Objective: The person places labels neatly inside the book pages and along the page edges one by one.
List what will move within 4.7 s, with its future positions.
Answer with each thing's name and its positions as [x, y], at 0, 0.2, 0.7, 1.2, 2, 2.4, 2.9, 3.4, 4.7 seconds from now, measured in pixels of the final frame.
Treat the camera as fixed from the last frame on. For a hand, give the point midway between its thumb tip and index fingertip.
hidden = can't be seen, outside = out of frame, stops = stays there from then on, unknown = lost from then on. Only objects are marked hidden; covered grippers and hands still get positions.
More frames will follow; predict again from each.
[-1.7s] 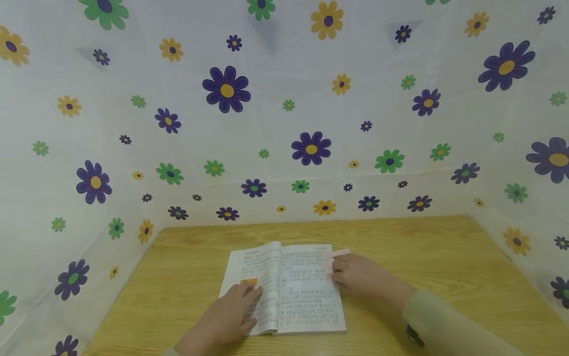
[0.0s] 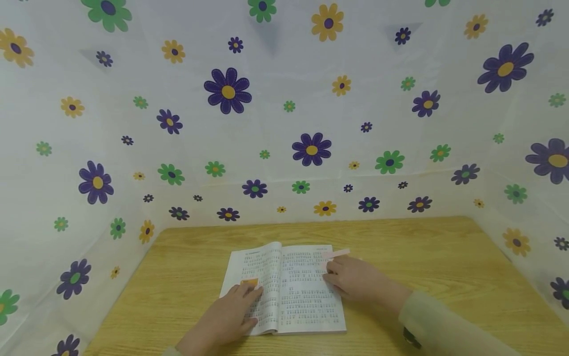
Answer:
right hand: [315, 276] [315, 275] [315, 275] [317, 275] [318, 277] [322, 278] [323, 279] [326, 281] [341, 275]

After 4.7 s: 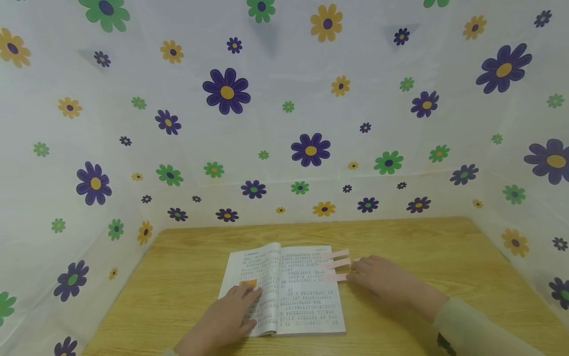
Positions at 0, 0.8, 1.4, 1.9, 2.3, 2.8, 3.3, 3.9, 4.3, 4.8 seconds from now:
right hand: [340, 275] [347, 269] stops

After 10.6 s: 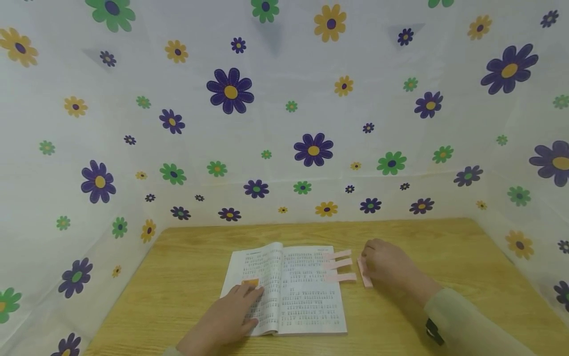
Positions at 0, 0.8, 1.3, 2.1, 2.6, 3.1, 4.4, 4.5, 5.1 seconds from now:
pink sticky label strip: [362, 262] [359, 253] [360, 251] [359, 251] [361, 253] [360, 255] [353, 261] [352, 262] [349, 265]

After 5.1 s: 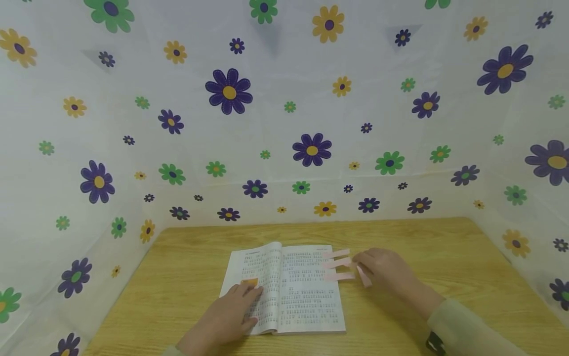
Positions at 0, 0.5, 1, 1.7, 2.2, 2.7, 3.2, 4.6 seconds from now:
pink sticky label strip: [348, 264] [345, 266] [342, 271] [339, 278] [337, 283] [336, 286] [334, 289] [334, 291]
right hand: [344, 257] [344, 259] [340, 264] [336, 273] [332, 278] [330, 280] [328, 283] [324, 286]

